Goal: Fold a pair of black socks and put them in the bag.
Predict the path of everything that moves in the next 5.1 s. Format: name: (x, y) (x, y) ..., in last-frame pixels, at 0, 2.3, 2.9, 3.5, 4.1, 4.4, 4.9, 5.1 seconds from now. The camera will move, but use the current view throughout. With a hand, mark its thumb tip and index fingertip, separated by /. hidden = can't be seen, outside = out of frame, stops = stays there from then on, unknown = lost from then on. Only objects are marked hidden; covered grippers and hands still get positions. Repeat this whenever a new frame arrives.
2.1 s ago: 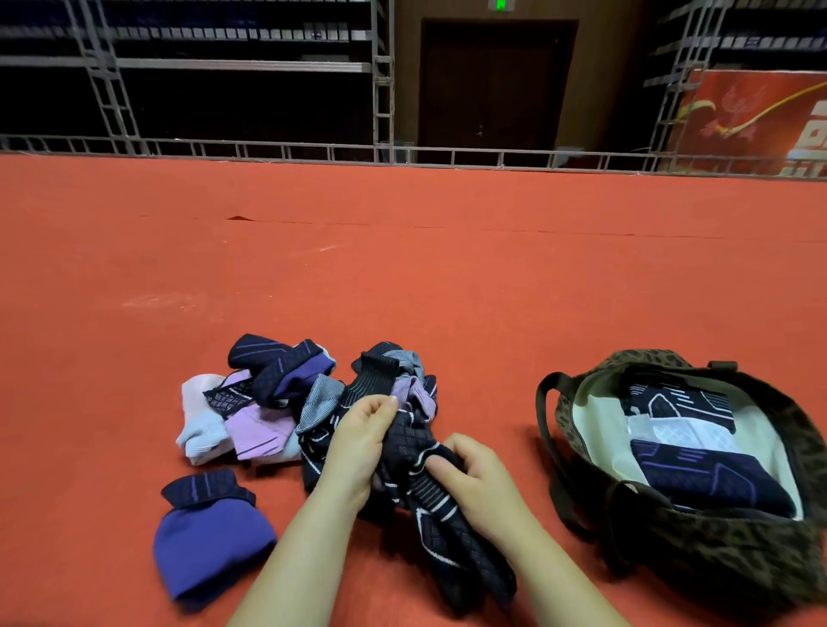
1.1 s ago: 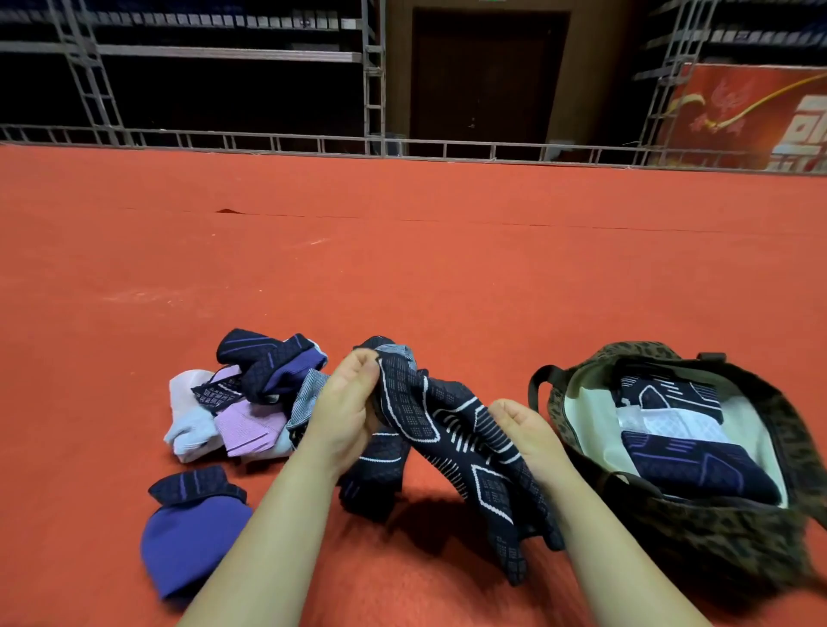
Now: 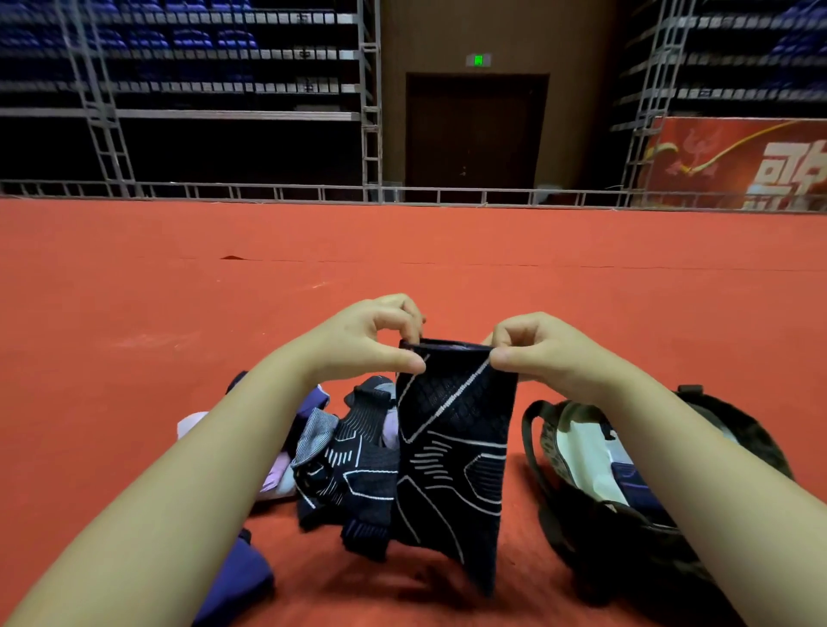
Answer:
black sock with white lines: (450, 459) (471, 558) (463, 550) (465, 555) (471, 586) (469, 578) (496, 543) (562, 472)
left hand: (429, 365)/(415, 357) (444, 524)/(438, 544) (446, 556)/(448, 501) (459, 614)/(456, 544) (450, 564)/(444, 568) (450, 549)/(433, 551) (474, 517)/(453, 517) (524, 450)/(518, 441)
right hand: (486, 365)/(509, 364) (482, 515)/(495, 519) (477, 542)/(484, 523) (493, 571)/(490, 572) (491, 575)/(505, 574) (483, 561)/(486, 547) (515, 530)/(527, 526) (583, 470)/(593, 448)

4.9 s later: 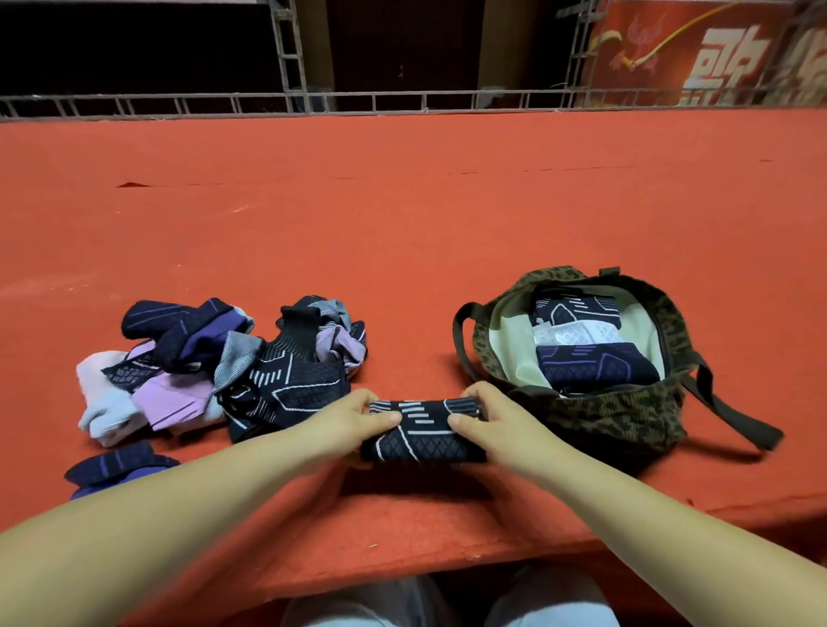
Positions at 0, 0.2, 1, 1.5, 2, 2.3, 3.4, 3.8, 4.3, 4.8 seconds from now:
black sock with white lines: (424, 430) (483, 356) (582, 335) (584, 328) stops
black sock with white lines: (278, 385) (278, 385) (278, 385) (278, 385) (308, 396) (306, 391) (407, 440) (402, 455) (420, 437) (385, 424)
left hand: (407, 412)/(388, 416) (452, 344)/(447, 337) (553, 337)/(529, 345) (416, 330)/(412, 334) (301, 367)/(293, 375) (296, 353)/(292, 363) (374, 423)/(367, 428) (338, 397)/(361, 408) (349, 386)/(347, 405) (369, 317)/(368, 330)
right hand: (445, 418)/(456, 413) (506, 353)/(515, 333) (599, 333)/(618, 344) (484, 303)/(500, 285) (331, 384)/(347, 394) (330, 387)/(342, 382) (385, 387)/(395, 394) (404, 402)/(423, 421) (433, 376)/(447, 401) (412, 327)/(403, 298)

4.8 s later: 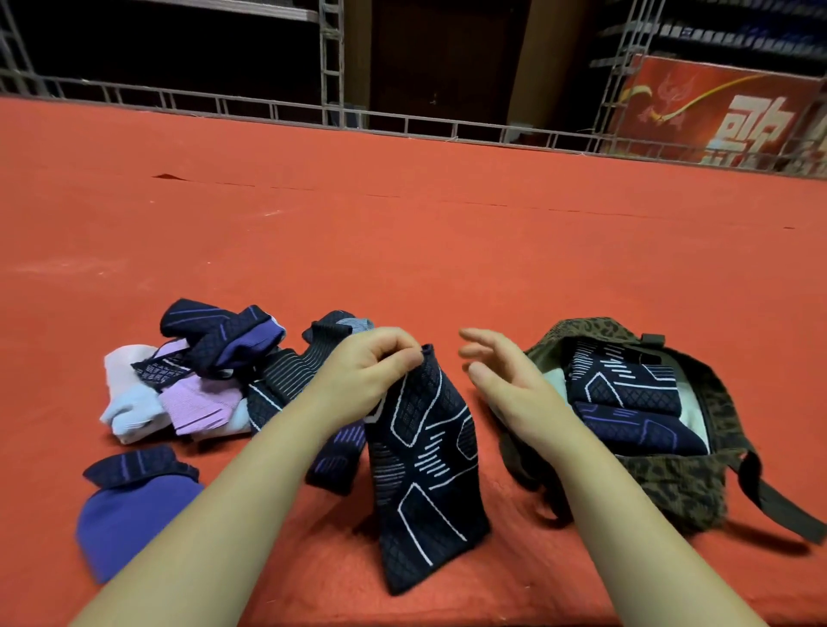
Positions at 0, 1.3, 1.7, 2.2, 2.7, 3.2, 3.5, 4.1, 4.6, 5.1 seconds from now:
black sock with white lines: (426, 465) (442, 474) (444, 472) (447, 465) (438, 460) (446, 497) (441, 486) (445, 481) (549, 424) (626, 367)
left hand: (420, 349)/(421, 365) (405, 488)/(409, 491) (407, 432)/(407, 430) (430, 508)/(441, 459) (411, 490)/(419, 472) (414, 473)/(399, 475) (412, 455)/(408, 447) (429, 466)/(401, 443) (520, 396)/(513, 379) (608, 358)/(600, 348)
right hand: (466, 367)/(456, 334) (481, 513)/(482, 508) (461, 443)/(469, 446) (457, 428)/(474, 421) (464, 494)/(462, 478) (477, 479)/(484, 482) (471, 463)/(475, 442) (460, 466)/(479, 451) (566, 415)/(579, 387) (641, 364)/(643, 363)

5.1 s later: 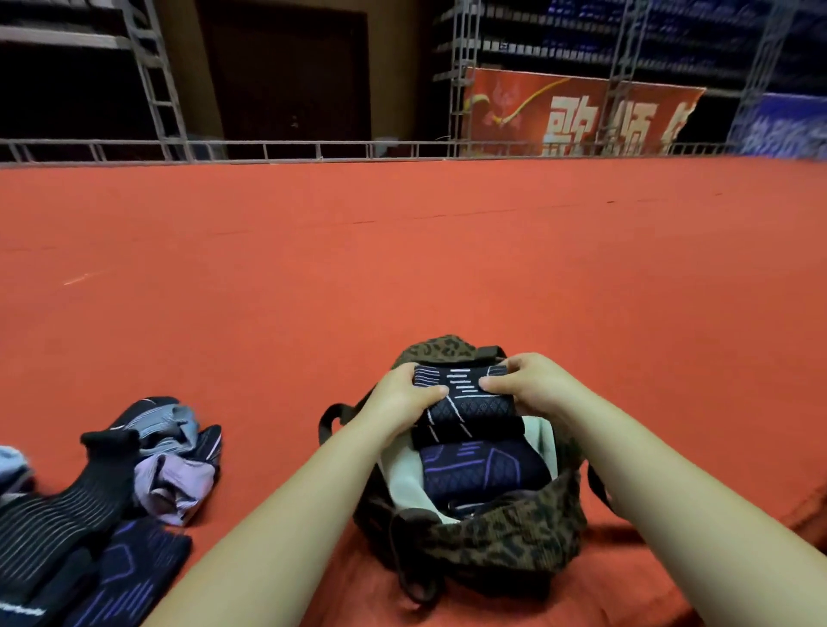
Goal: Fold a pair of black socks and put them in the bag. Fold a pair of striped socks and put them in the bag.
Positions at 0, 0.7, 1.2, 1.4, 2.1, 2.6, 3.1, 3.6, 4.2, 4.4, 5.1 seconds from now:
black sock with white lines: (463, 396) (456, 356) (454, 360) (439, 362) (443, 374) stops
black pinstriped sock: (62, 515) (62, 515) (62, 515) (62, 515) (62, 515) (62, 515) (74, 485) (152, 543) (239, 422) (256, 378) (265, 577)
left hand: (448, 387)/(441, 375) (437, 332)/(429, 306) (421, 322)/(419, 285) (409, 345)/(420, 315) (160, 580)/(176, 565) outside (10, 506)/(4, 521) (23, 386)/(9, 431) (169, 359)/(164, 366) (218, 366)/(211, 374) outside/(262, 585)
right hand: (478, 386)/(480, 385) (463, 336)/(479, 327) (429, 382)/(428, 358) (429, 352)/(428, 367) (221, 510)/(217, 508) (71, 523)/(80, 558) (8, 505)/(53, 488) outside/(34, 452) (215, 348)/(207, 349) (261, 374)/(269, 375) (277, 579)/(293, 547)

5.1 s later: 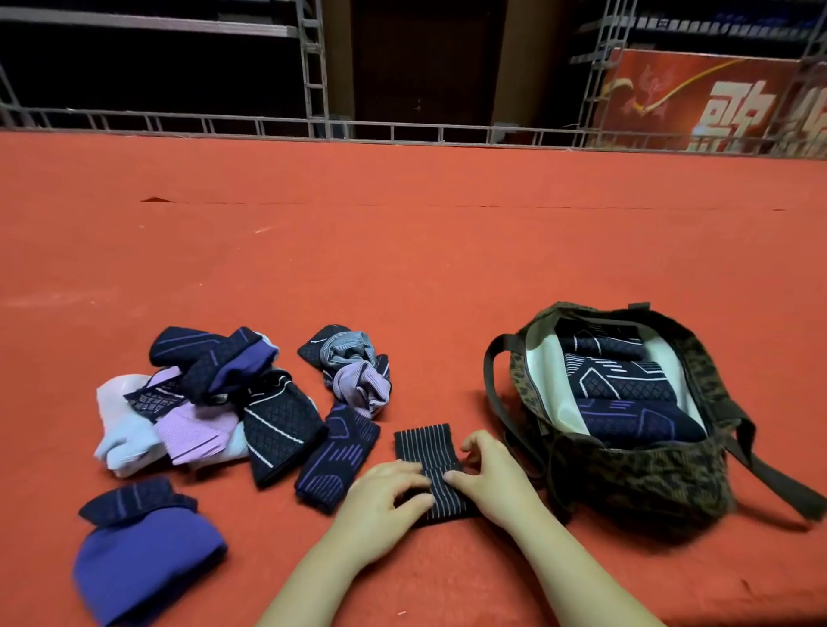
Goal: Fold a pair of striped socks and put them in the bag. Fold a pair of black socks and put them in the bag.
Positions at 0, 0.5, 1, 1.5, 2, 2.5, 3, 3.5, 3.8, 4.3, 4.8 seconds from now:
black pinstriped sock: (433, 472) (431, 478) (437, 503) (501, 471) (612, 338) (589, 361) (600, 359) stops
black sock with white lines: (280, 428) (280, 428) (280, 428) (280, 428) (280, 428) (280, 428) (280, 428) (282, 421) (296, 406) (466, 485) (485, 523)
left hand: (433, 497)/(434, 474) (430, 501)/(420, 489) (428, 482)/(407, 467) (483, 440)/(494, 431) (587, 340)/(569, 319) (568, 375)/(567, 360) (364, 448)/(372, 446) (292, 444)/(259, 433) (280, 421)/(272, 404) (422, 433)/(427, 437) (459, 461)/(451, 469)
right hand: (445, 474)/(458, 455) (454, 484)/(453, 485) (444, 475)/(462, 477) (513, 452)/(519, 434) (624, 328)/(651, 320) (602, 351)/(608, 358) (408, 439)/(412, 436) (324, 417)/(329, 431) (322, 387)/(321, 397) (481, 455)/(467, 454) (482, 471)/(494, 489)

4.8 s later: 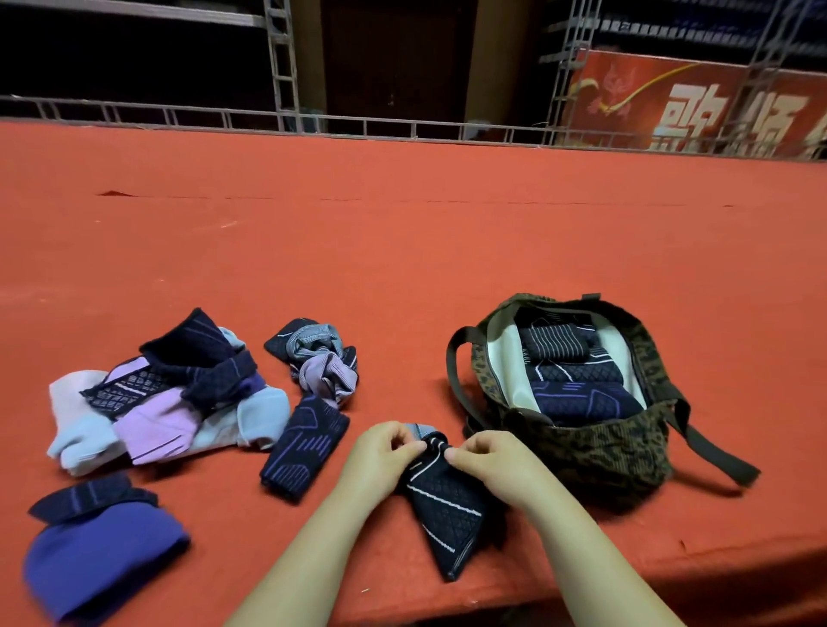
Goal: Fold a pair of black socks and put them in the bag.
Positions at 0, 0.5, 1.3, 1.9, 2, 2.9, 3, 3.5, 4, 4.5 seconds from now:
black sock with white lines: (446, 502) (425, 500) (407, 496) (404, 478) (406, 473) (401, 504) (404, 508) (407, 508) (381, 495) (405, 479)
left hand: (422, 445)/(413, 452) (361, 428)/(382, 444) (367, 426)/(348, 400) (344, 358)/(353, 374) (354, 354)/(358, 368) (365, 392)/(362, 419) (378, 396)/(380, 420) (371, 443)/(353, 440) (388, 374)/(399, 392) (376, 352)/(378, 343)
right hand: (442, 452)/(454, 469) (437, 457)/(442, 470) (398, 416)/(398, 439) (409, 409)/(406, 442) (412, 405)/(409, 439) (393, 402)/(379, 387) (378, 411)/(362, 386) (410, 417)/(428, 416) (431, 412)/(447, 418) (426, 368)/(447, 373)

